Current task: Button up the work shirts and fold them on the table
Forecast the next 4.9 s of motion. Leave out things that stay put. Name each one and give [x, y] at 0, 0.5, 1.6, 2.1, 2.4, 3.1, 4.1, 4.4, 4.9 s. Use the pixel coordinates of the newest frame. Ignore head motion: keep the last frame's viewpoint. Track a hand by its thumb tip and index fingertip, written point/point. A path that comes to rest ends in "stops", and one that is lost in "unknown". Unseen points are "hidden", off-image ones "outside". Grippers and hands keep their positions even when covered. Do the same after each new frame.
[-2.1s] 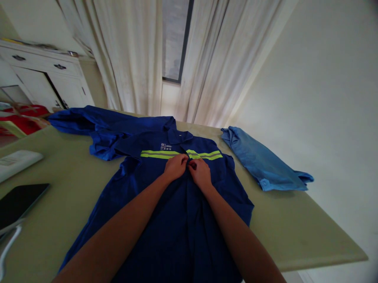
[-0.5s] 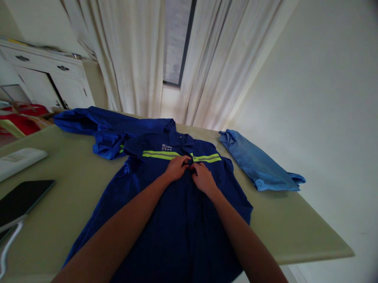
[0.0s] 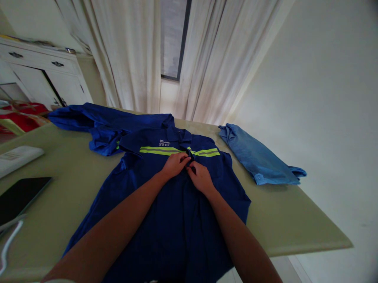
dark blue work shirt with yellow stripe: [178, 187] [178, 187] [176, 188] [175, 190] [175, 194] [174, 194] [170, 192] [169, 195] [169, 198]
left hand: [190, 159]/[189, 160] [190, 168]/[185, 172] [187, 162]/[185, 168] [188, 166]/[184, 171] [189, 180]/[188, 183] [186, 184]/[185, 189] [189, 193]/[181, 200] [188, 191]/[180, 199] [185, 189]/[175, 199]
right hand: [188, 168]/[188, 170] [201, 164]/[193, 166] [184, 172]/[188, 171] [185, 198]/[187, 195] [194, 194]/[187, 193] [189, 197]/[188, 198] [195, 213]/[188, 210] [180, 223]/[185, 220] [186, 221]/[182, 220]

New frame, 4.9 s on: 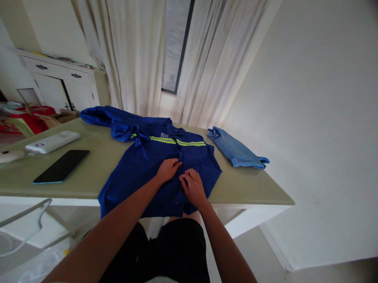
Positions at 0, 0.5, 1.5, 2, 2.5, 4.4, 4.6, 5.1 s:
left hand: [181, 162]/[175, 168] [183, 162]/[175, 167] [181, 176]/[180, 181] [184, 194]/[177, 201] [189, 208]/[185, 208] [153, 216]/[156, 218] [155, 158]/[149, 148] [130, 137]/[123, 133]
right hand: [182, 178]/[179, 179] [179, 179]/[179, 180] [178, 191]/[179, 185] [199, 195]/[190, 192] [197, 204]/[189, 201] [189, 161]/[188, 160] [177, 154]/[181, 148] [180, 157]/[182, 152]

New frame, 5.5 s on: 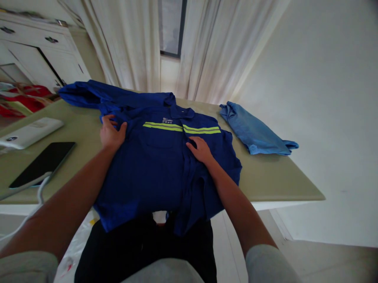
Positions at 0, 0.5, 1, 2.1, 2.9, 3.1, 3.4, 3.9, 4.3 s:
dark blue work shirt with yellow stripe: [173, 159] [175, 163] [180, 161] [186, 153] stops
left hand: [125, 124]/[113, 116] [145, 138]/[149, 132] [161, 139]/[164, 139] [190, 135]/[191, 131] stops
right hand: [186, 143]/[187, 138] [191, 151]/[188, 145] [191, 137]/[190, 136] [197, 133]/[197, 133] [195, 132]/[194, 132] stops

